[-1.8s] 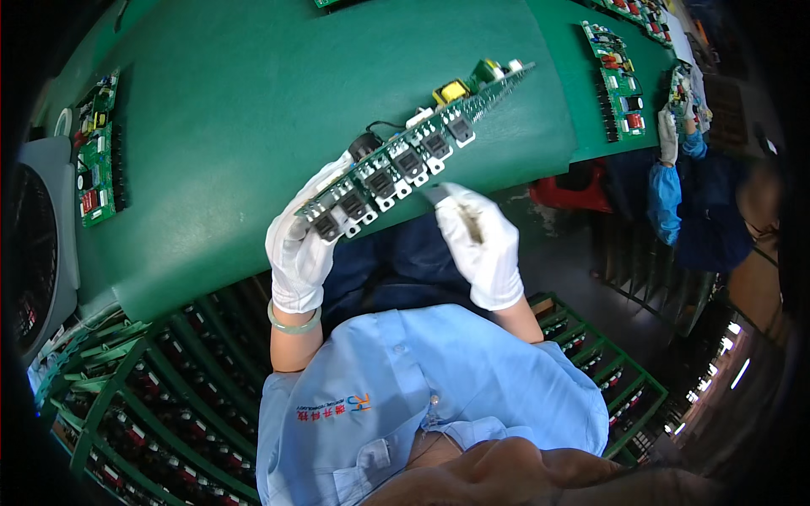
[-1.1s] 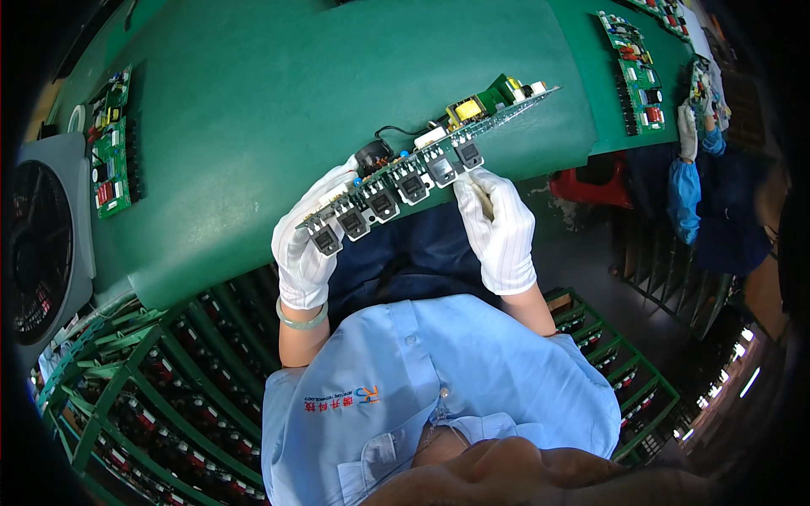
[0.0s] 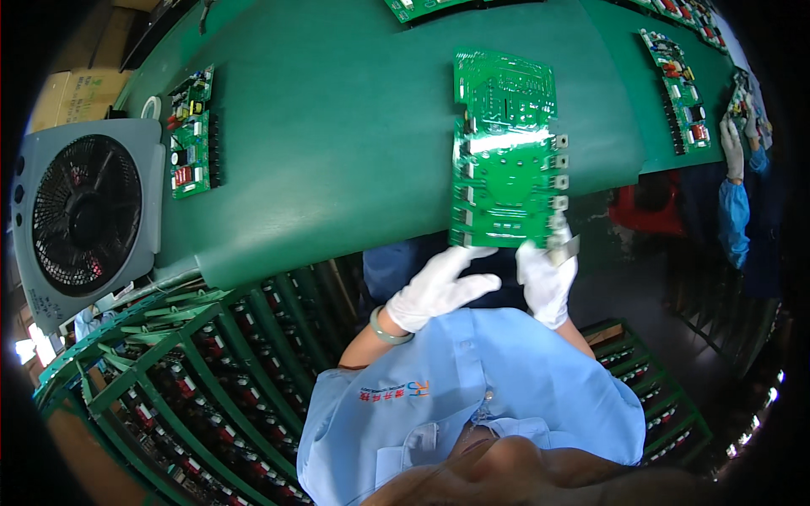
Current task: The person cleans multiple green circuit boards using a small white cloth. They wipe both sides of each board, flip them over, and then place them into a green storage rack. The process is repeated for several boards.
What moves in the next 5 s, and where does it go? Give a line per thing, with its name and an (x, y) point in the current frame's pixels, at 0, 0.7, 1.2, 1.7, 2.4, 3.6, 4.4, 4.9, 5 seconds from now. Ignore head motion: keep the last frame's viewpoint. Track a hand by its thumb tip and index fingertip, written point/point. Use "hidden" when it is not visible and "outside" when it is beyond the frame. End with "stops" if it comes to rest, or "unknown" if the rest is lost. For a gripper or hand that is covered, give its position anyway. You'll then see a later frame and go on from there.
green circuit board: (506, 152) (447, 159) (458, 173) (451, 163) (452, 158) (480, 174) (476, 174) (481, 174) (483, 174)
small blade with white wrapped handle: (563, 249) (509, 256) (468, 262) (496, 249) (522, 235) (556, 205) (571, 195) (547, 208) (543, 209)
left hand: (491, 284)/(494, 235) (389, 181)/(361, 128) (402, 196)/(368, 131) (388, 191)/(360, 129) (386, 185)/(353, 128) (419, 206)/(378, 154) (416, 204)/(375, 153) (422, 206)/(383, 151) (422, 209)/(383, 151)
right hand: (521, 239)/(539, 205) (574, 146)/(577, 104) (469, 251)/(445, 206) (499, 240)/(481, 188) (527, 225)/(510, 180) (545, 211)/(556, 195) (561, 203)/(570, 190) (530, 211)/(544, 199) (532, 215)/(544, 201)

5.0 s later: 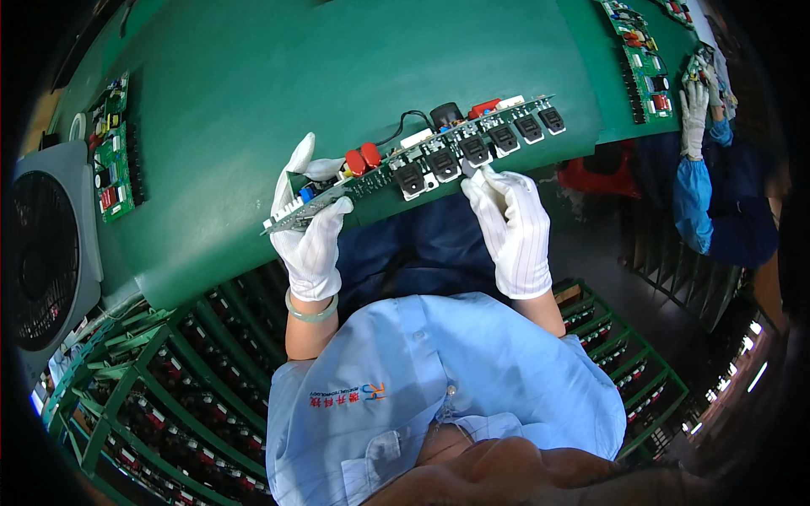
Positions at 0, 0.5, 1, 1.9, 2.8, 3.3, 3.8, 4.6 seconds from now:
green circuit board: (418, 157) (415, 153) (414, 151) (421, 154) (424, 154) (366, 139) (342, 108) (340, 131)
small blade with white wrapped handle: (489, 188) (494, 185) (465, 179) (449, 192) (424, 193) (570, 112) (500, 58) (506, 54)
left hand: (349, 206)/(303, 141) (351, 196)/(303, 141) (362, 201)/(306, 153) (365, 202)/(311, 156) (367, 202)/(321, 154) (273, 162)/(280, 145) (231, 129)/(257, 106) (191, 182)/(249, 141)
right hand: (477, 195)/(489, 179) (483, 188)/(491, 169) (456, 186)/(462, 176) (443, 197)/(449, 189) (432, 207)/(436, 198) (530, 105)/(533, 84) (471, 65)/(444, 55) (479, 56)/(451, 50)

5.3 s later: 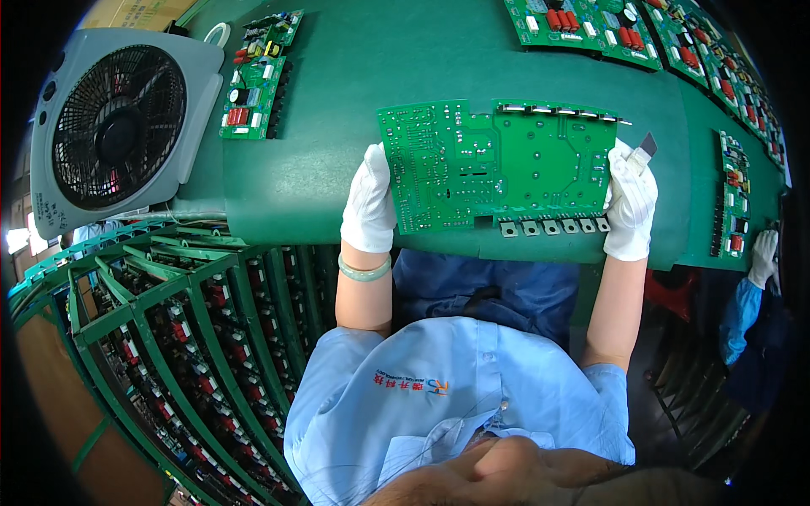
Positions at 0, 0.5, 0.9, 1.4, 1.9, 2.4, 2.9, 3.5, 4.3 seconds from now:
small blade with white wrapped handle: (640, 154) (636, 149) (635, 149) (632, 146) stops
left hand: (360, 146)/(417, 144) (361, 149)/(422, 138) (371, 150)/(421, 141) (363, 144)/(418, 136) (383, 151)/(417, 137) (383, 148)/(420, 138) (386, 149)/(419, 141) (405, 155)/(409, 132) (378, 136)/(418, 127)
right hand: (621, 155)/(605, 136) (616, 155)/(604, 136) (613, 153)/(603, 135) (608, 151)/(599, 135) stops

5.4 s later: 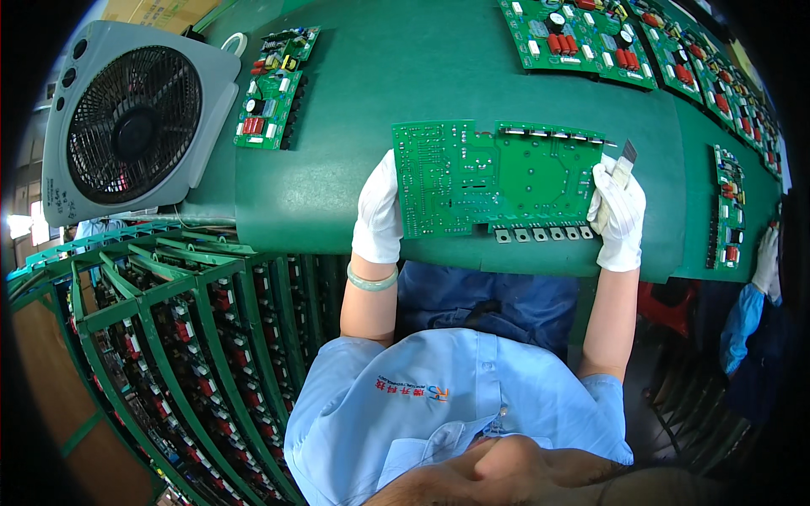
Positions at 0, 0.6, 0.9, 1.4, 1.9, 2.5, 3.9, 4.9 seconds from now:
green circuit board: (499, 181) (498, 180) (496, 179) (510, 207) (479, 198) (402, 144) (326, 88) (312, 78)
small blade with white wrapped handle: (624, 164) (624, 166) (623, 165) (640, 216) (591, 231) (530, 249) (618, 305) (616, 194)
left hand: (383, 158)/(420, 145) (378, 153)/(419, 141) (382, 157)/(414, 136) (419, 222)/(430, 168) (377, 228)/(369, 202) (438, 231)/(411, 174) (359, 139)/(331, 102) (540, 60)/(562, 36)
right hand: (599, 169)/(592, 153) (599, 171)/(591, 156) (597, 171)/(589, 160) (604, 210)/(598, 186) (599, 218)/(595, 193) (547, 248)/(534, 212) (638, 286)/(635, 255) (591, 200)/(583, 179)

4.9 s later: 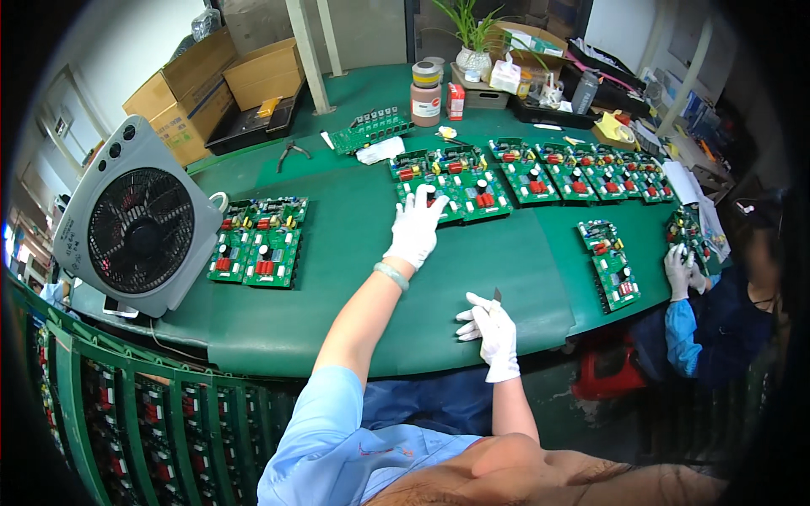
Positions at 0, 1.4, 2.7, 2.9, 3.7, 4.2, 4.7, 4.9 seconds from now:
green circuit board: (424, 187) (397, 252) (394, 265) stops
small blade with white wrapped handle: (497, 299) (493, 237) (487, 251) (486, 252) (485, 250) (485, 249) (486, 245) (487, 241)
left hand: (430, 222)/(444, 199) (330, 241)/(341, 227) (327, 256)/(338, 240) (323, 258)/(332, 241) (329, 254)/(337, 240) stops
right hand: (478, 309)/(471, 297) (471, 245)/(462, 238) (465, 267)/(464, 260) (462, 267)/(460, 258) (463, 265)/(459, 258) (463, 264)/(459, 256) (465, 256)/(459, 251) (468, 252)/(459, 249)

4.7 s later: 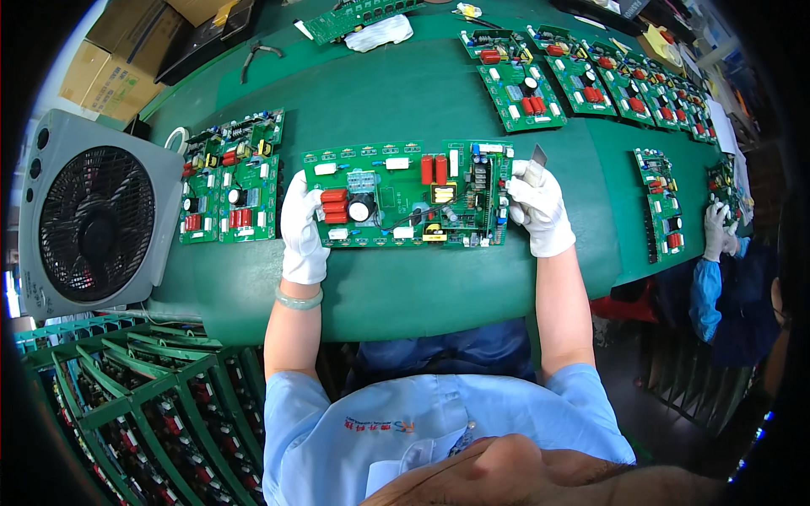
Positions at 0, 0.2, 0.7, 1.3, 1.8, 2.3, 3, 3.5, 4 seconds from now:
small blade with white wrapped handle: (535, 168) (536, 162) (542, 155) (540, 153) (541, 154) (541, 157) (542, 157) (542, 161) (541, 169)
left hand: (317, 191)/(324, 165) (318, 189)/(326, 164) (329, 196)/(337, 167) (313, 196)/(345, 170) (308, 188)/(341, 167) (299, 188)/(338, 170) (305, 189)/(340, 168) (303, 192)/(331, 170) (294, 194)/(318, 170)
right hand: (507, 182)/(496, 171) (510, 175)/(495, 167) (521, 159)/(502, 149) (518, 158)/(502, 145) (520, 158)/(503, 147) (520, 160)/(503, 151) (519, 162)/(505, 151) (518, 163)/(501, 155) (515, 175)/(499, 167)

